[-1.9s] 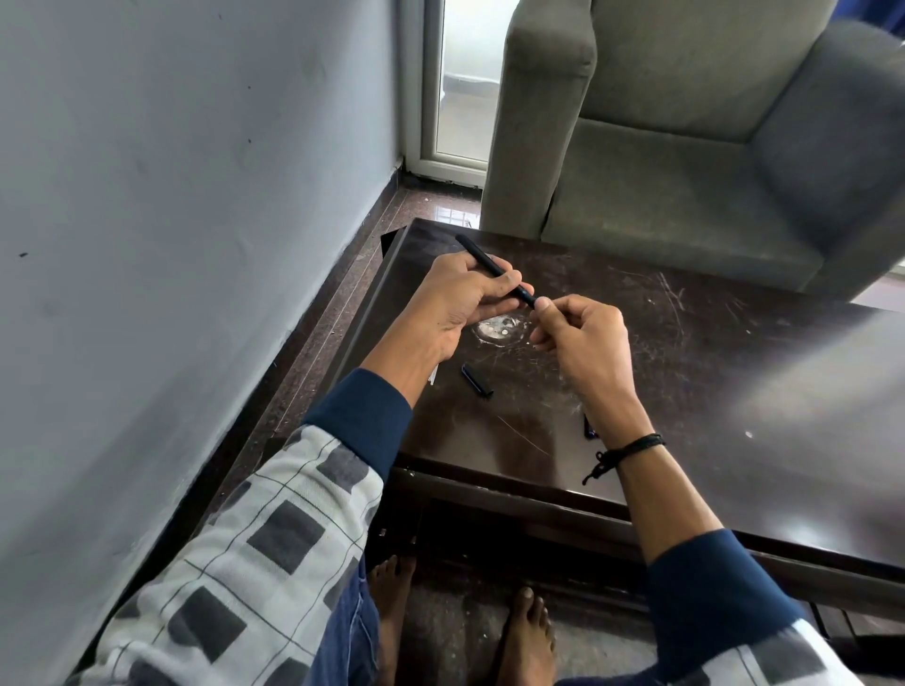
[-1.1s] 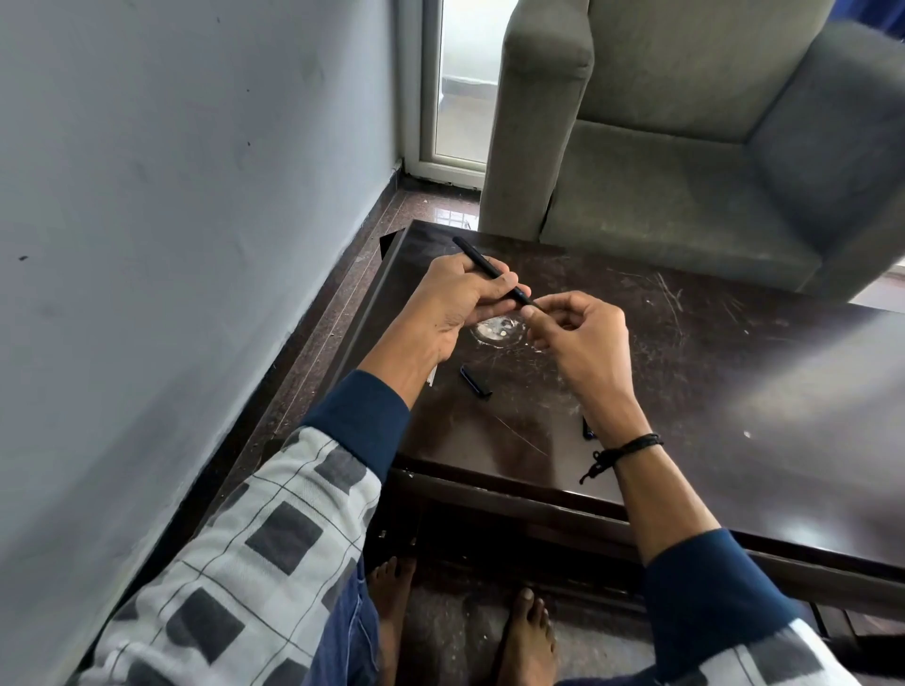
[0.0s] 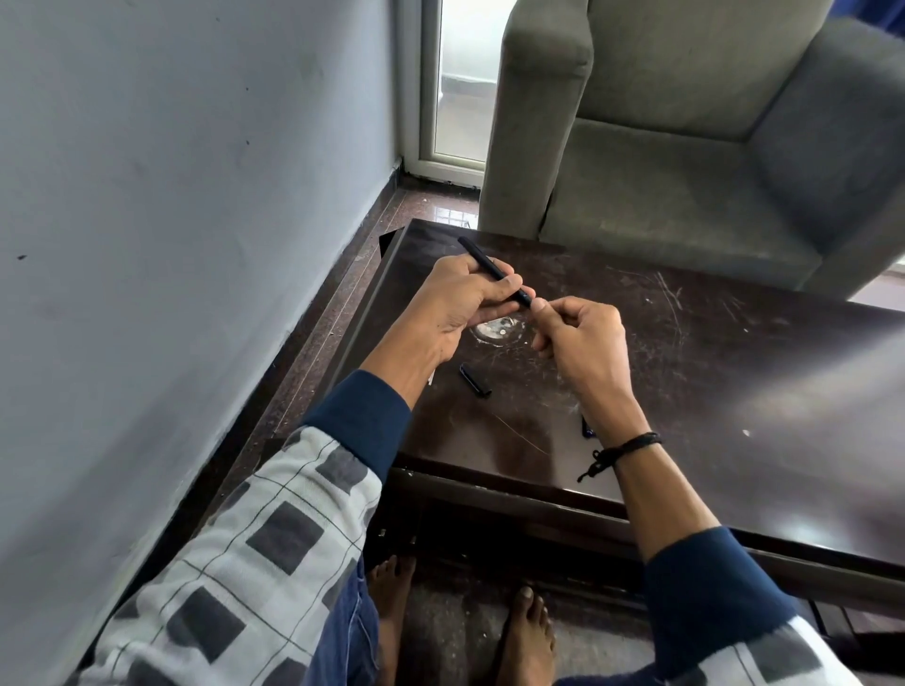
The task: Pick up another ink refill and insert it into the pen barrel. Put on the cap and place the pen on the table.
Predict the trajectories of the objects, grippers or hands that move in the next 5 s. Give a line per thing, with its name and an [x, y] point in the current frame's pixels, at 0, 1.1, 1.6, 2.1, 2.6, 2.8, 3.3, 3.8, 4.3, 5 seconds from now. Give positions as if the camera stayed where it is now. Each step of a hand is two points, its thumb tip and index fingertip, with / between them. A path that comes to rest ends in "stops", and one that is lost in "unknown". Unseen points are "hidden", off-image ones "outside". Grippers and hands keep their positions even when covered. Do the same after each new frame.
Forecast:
black pen: [496, 273] [494, 273] [435, 245] [442, 249] [470, 259] [473, 262] [495, 280] [513, 297] [530, 310] [536, 333]
black pen cap: [474, 380] [474, 380] [474, 380] [510, 345] [553, 303] [550, 303] [536, 311] [556, 329] [563, 343] [567, 350]
left hand: [514, 287]/[512, 277] [512, 286]/[509, 279] [448, 246]/[443, 242] [457, 252]/[451, 247] [482, 263]/[479, 258] [486, 267]/[482, 263] [514, 289]/[510, 285] [522, 298]/[519, 293] [549, 309]/[550, 314] [515, 304]/[518, 319]
right hand: [535, 297]/[527, 319] [527, 309]/[525, 318] [502, 343]/[515, 349] [496, 387]/[487, 368] [558, 300]/[579, 300] [554, 303]/[575, 301] [534, 313]/[547, 310] [571, 275]/[555, 298] [578, 287]/[554, 307] [568, 306]/[571, 322]

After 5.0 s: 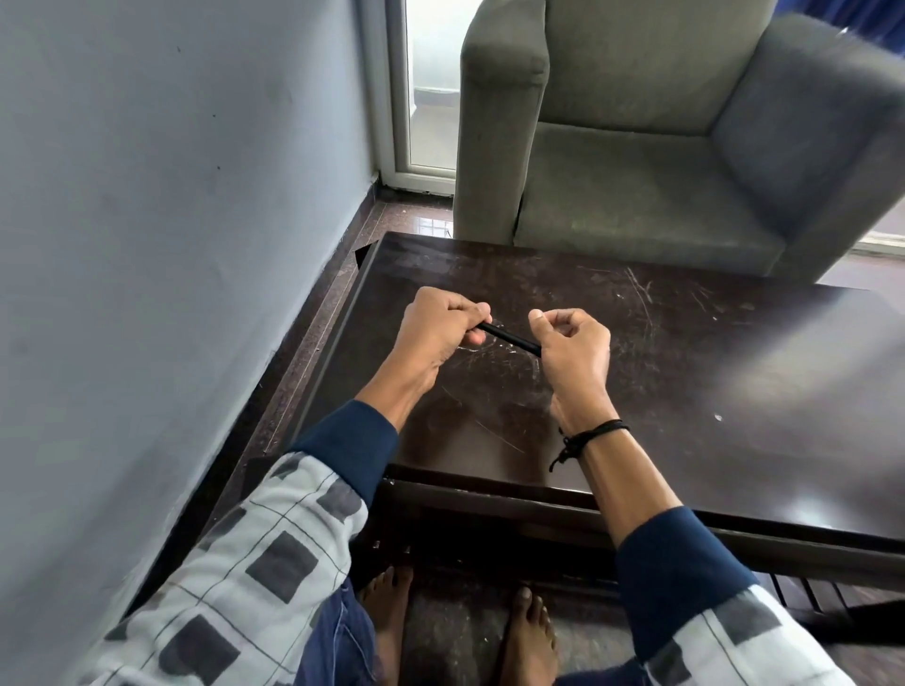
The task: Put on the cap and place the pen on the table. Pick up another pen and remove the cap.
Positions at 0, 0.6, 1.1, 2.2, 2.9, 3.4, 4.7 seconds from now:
black pen: [502, 335] [486, 312] [481, 293] stops
black pen cap: [534, 349] [520, 318] [512, 296] stops
black pen barrel: [559, 389] [559, 389] [559, 389] [559, 389] [548, 356] [532, 354] [491, 353]
left hand: [483, 308]/[487, 323] [450, 303]/[451, 304] [447, 296]/[452, 289] [482, 337]/[479, 317] [485, 350]/[482, 340] [482, 329]/[479, 321] [479, 340]/[467, 337]
right hand: [535, 307]/[538, 322] [531, 319]/[529, 317] [523, 300]/[520, 294] [576, 372]/[572, 371] [553, 394]/[543, 382] [552, 400]/[525, 382] [487, 365]/[497, 361]

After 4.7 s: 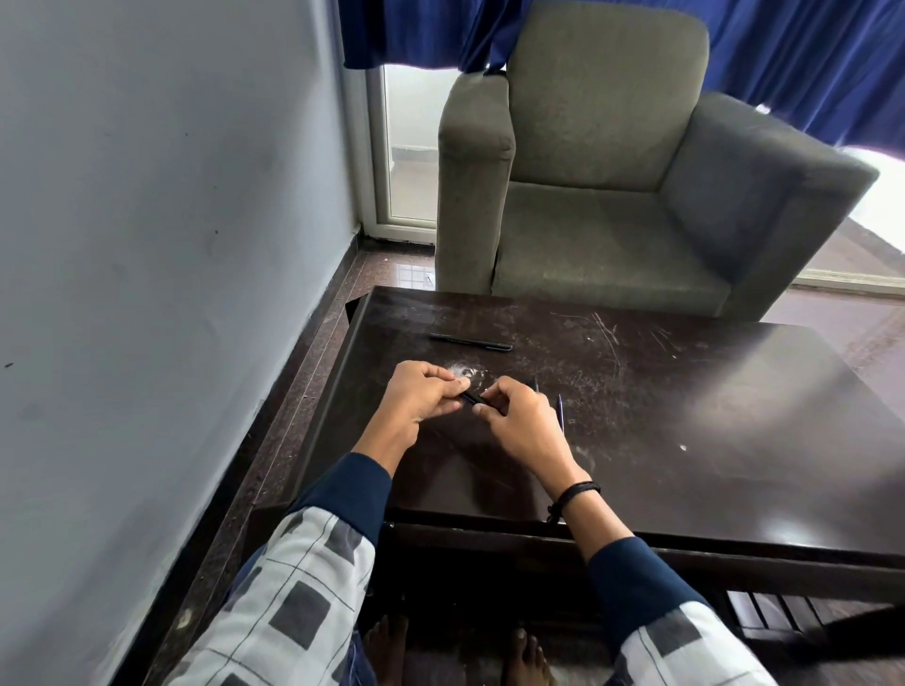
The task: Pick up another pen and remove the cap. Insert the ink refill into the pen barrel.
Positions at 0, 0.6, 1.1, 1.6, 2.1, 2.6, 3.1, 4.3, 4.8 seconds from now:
black pen barrel: [479, 400] [481, 397] [483, 399] [513, 403] [528, 409] [492, 380] [458, 364] [449, 363] [450, 362]
black pen cap: [461, 393] [460, 388] [460, 388] [437, 388] [440, 403] [444, 420] stops
blue pen tip section: hidden hidden hidden [496, 393] [520, 377] [533, 375] [487, 385] stops
left hand: [467, 387]/[456, 384] [466, 386]/[466, 386] [462, 385]/[461, 385] [433, 375]/[434, 375] [464, 405]/[446, 388] [487, 390]/[481, 388] [467, 360]/[472, 357] [458, 364]/[456, 358] [461, 367]/[458, 358]
right hand: [475, 410]/[484, 406] [477, 399]/[484, 408] [473, 394]/[492, 416] [504, 404]/[505, 408] [511, 392]/[512, 403] [513, 375]/[513, 375] [492, 389]/[484, 385] [491, 381]/[487, 387] [488, 382]/[486, 390]

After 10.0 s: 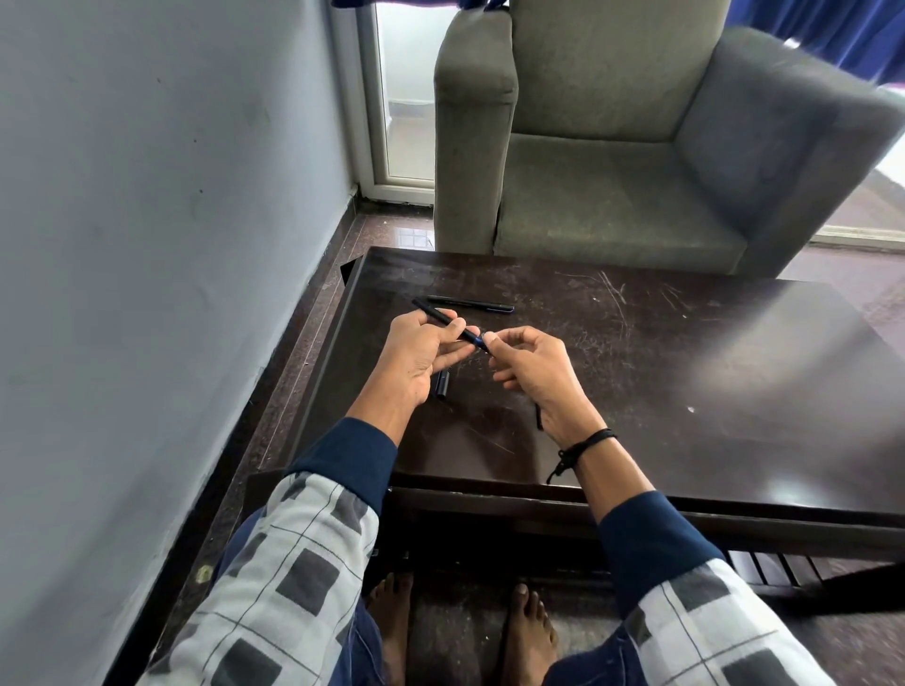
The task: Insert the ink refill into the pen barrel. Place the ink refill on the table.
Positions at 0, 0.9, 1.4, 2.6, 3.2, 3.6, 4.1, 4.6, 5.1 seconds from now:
black pen barrel: [447, 321] [450, 322] [452, 322] [447, 319] [417, 301] [413, 302] [418, 304] [436, 314] [397, 298]
blue pen tip section: [484, 347] [484, 345] [486, 345] [485, 347] [510, 372] [499, 393] [505, 407] stops
blue ink refill: hidden hidden hidden hidden [474, 334] [469, 329] [476, 328] [502, 327] [589, 364]
left hand: [460, 330]/[461, 319] [461, 329]/[463, 319] [464, 329]/[465, 319] [461, 325]/[461, 316] [435, 310]/[433, 300] [432, 306]/[429, 298] [438, 310]/[435, 303] [454, 317]/[452, 313] [418, 298]/[413, 295]
right hand: [487, 334]/[489, 344] [486, 356]/[497, 348] [486, 354]/[497, 350] [492, 359]/[486, 349] [511, 381]/[510, 371] [507, 400]/[495, 390] [485, 351]/[492, 344] [501, 331]/[498, 323] [584, 333]/[586, 357]

